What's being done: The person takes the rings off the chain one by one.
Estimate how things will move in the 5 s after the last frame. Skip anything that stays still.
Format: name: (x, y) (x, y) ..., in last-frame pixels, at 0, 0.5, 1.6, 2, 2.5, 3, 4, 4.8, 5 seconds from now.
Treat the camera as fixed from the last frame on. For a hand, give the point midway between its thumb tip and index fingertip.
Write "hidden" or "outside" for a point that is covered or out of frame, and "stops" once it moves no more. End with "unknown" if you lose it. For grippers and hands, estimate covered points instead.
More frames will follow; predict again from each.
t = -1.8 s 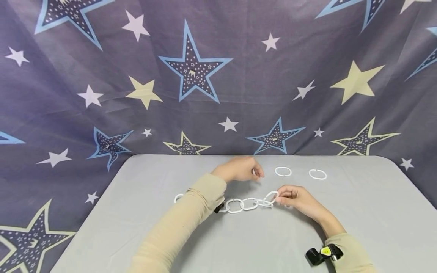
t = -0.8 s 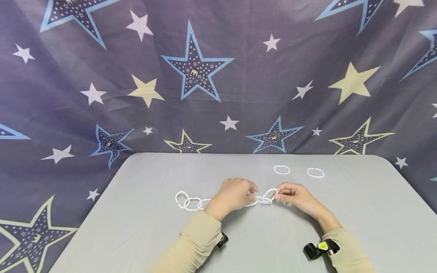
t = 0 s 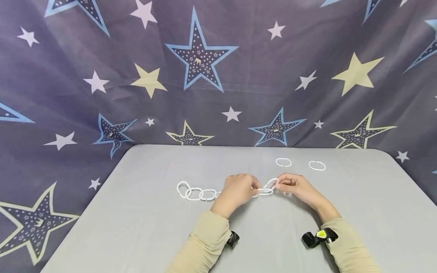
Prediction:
white plastic C-ring: (271, 184) (271, 185) (268, 183) (268, 182) (270, 181) (269, 181) (269, 179) (274, 174) (276, 173)
right hand: (271, 185) (271, 186) (269, 183) (267, 179) (269, 178) (268, 178) (269, 175) (273, 172) (275, 170)

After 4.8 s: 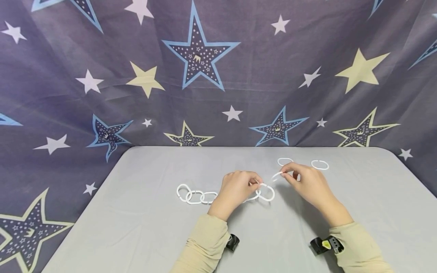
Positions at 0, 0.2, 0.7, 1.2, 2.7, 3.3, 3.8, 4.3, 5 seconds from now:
white plastic C-ring: (277, 175) (279, 174) (288, 170) (297, 168) (324, 171) (326, 175) stops
right hand: (277, 173) (279, 171) (287, 166) (295, 163) (322, 164) (322, 168) (320, 171) stops

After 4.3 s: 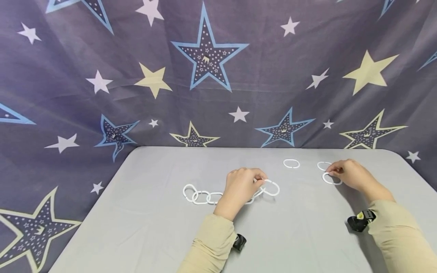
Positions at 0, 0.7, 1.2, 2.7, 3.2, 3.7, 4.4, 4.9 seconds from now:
white plastic C-ring: (270, 187) (271, 187) (270, 186) (268, 184) (266, 181) stops
left hand: (261, 180) (260, 179) (258, 178) (257, 178) (254, 176) stops
right hand: (322, 173) (323, 172) (318, 172) (269, 192) (259, 191) (254, 190) stops

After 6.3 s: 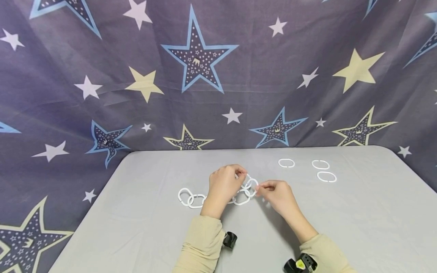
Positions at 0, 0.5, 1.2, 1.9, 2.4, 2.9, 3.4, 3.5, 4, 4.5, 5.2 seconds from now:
white plastic ring chain: (205, 201) (204, 201) (225, 201) stops
white plastic C-ring: (245, 182) (243, 182) (243, 185) (244, 188) (243, 191) (242, 191) (240, 189) (239, 189) (238, 189) (238, 189) (234, 181)
left hand: (240, 174) (239, 173) (238, 175) (238, 177) (238, 180) (238, 180) (236, 178) (235, 179) (235, 179) (234, 179) (229, 172)

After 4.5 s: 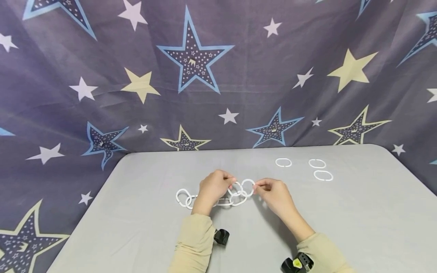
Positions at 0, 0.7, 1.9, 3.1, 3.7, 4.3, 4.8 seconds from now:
white plastic ring chain: (220, 202) (219, 203) (219, 202) (229, 201) (237, 198) (233, 198) (222, 202)
white plastic C-ring: (235, 189) (231, 181) (235, 165) (250, 160) (256, 164) (260, 166) (260, 166)
left hand: (231, 179) (226, 172) (224, 162) (240, 158) (245, 162) (244, 161) (241, 161)

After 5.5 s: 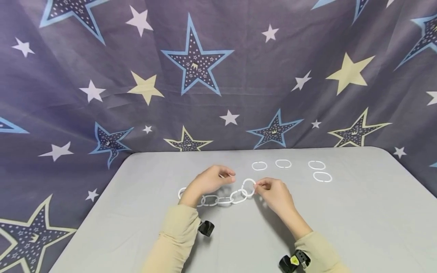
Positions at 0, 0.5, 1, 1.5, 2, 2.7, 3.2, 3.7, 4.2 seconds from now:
left hand: (231, 176) (225, 186) (227, 192) (228, 196) (229, 192) stops

